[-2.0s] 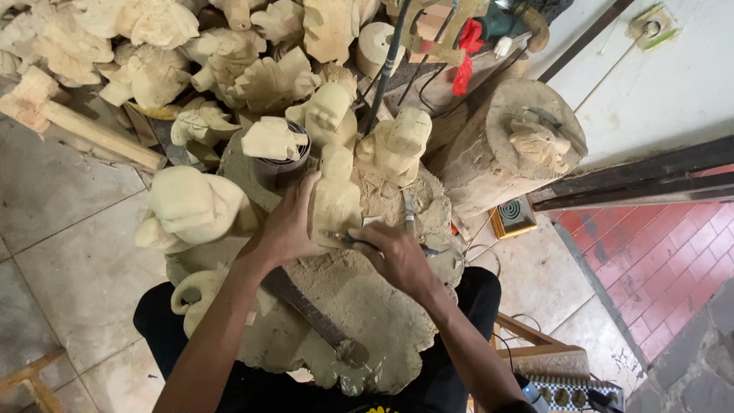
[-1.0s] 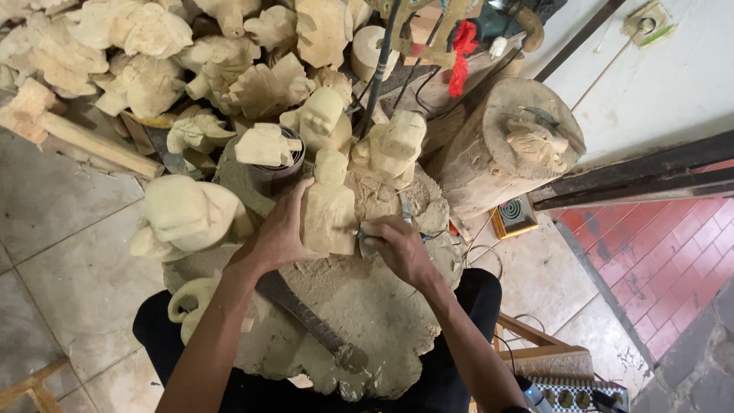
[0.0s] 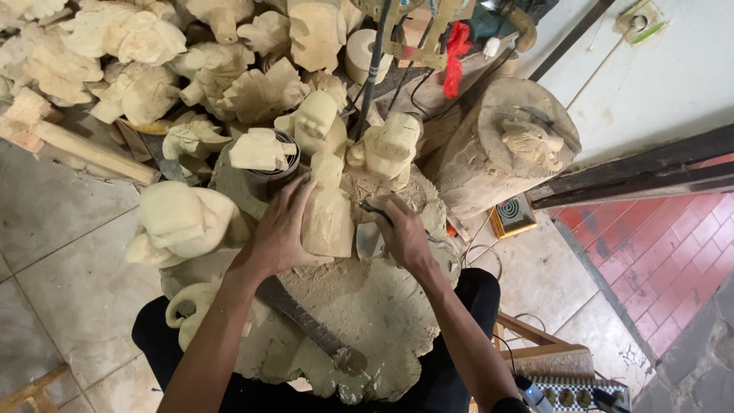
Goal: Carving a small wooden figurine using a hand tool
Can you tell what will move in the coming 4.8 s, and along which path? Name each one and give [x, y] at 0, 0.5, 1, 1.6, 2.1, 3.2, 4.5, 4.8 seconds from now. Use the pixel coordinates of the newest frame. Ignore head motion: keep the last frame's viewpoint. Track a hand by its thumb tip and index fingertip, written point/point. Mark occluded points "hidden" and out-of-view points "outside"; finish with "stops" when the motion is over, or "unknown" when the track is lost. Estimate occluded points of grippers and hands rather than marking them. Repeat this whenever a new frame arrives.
black rotary carving tool: [378, 211] [371, 215] [365, 217] [360, 220] [363, 219] [367, 213] stops
right hand: [367, 216]/[368, 209] [363, 213]/[362, 210] [352, 218]/[357, 217] [354, 221]/[359, 225] [357, 219]/[359, 221] [357, 213]/[360, 212] stops

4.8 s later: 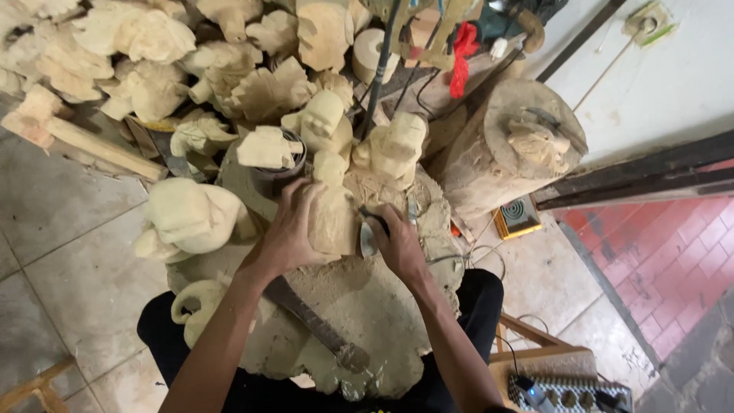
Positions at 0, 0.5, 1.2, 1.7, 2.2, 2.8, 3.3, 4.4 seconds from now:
black rotary carving tool: [374, 218] [371, 219] [374, 223] [375, 225] [376, 231] [373, 232] [369, 234] [393, 223]
right hand: [365, 217]/[366, 216] [360, 222]/[364, 223] [365, 228]/[368, 222] [362, 235]/[361, 224] [367, 240]/[367, 232] [366, 241]/[364, 231] [360, 241]/[361, 231] [383, 225]/[383, 218]

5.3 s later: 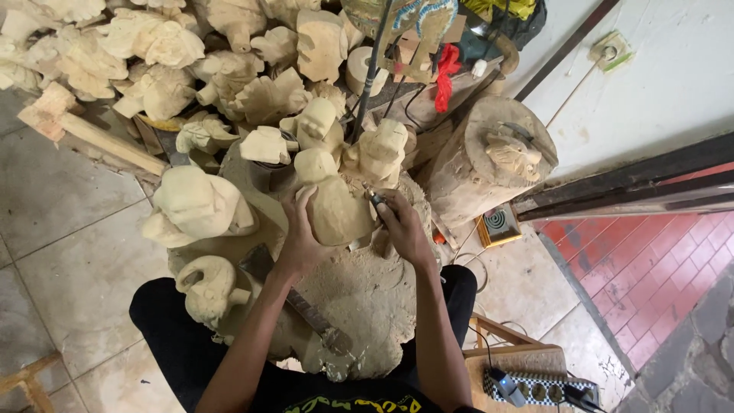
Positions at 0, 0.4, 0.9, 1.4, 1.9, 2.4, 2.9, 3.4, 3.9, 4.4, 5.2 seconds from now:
black rotary carving tool: [377, 202] [374, 204] [377, 212] [377, 217] [377, 226] [369, 219] stops
left hand: [348, 244]/[317, 184] [351, 246]/[315, 185] [354, 250]/[330, 174] [340, 208]/[304, 172] [333, 185]/[303, 151] [325, 178]/[296, 156] [325, 174]/[294, 153] [328, 175]/[298, 153] stops
right hand: [379, 204]/[372, 193] [371, 210]/[367, 198] [372, 217]/[370, 202] [372, 221]/[369, 206] [372, 229]/[368, 214] [365, 224]/[367, 212] [356, 216]/[361, 212] stops

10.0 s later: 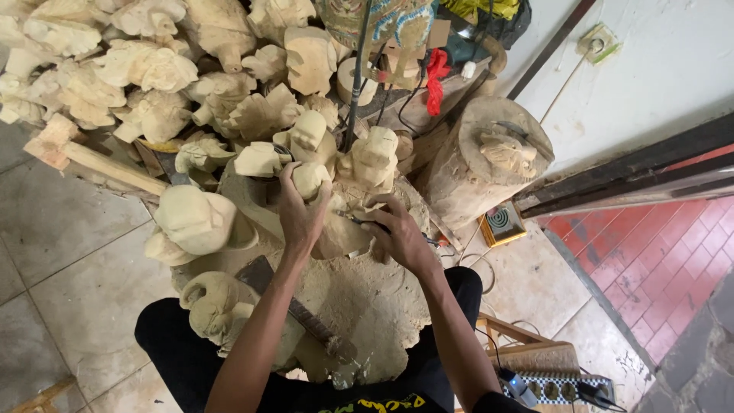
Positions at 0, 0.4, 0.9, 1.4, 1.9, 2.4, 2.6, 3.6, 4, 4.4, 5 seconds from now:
left hand: [324, 183]/[297, 162] [330, 184]/[302, 162] [330, 183]/[302, 162] [330, 182]/[302, 161] [330, 183]/[304, 162] [329, 182]/[304, 161] [332, 183]/[305, 162] [331, 183]/[306, 160] [332, 184]/[306, 161] [333, 185]/[308, 161] [338, 184]/[311, 158]

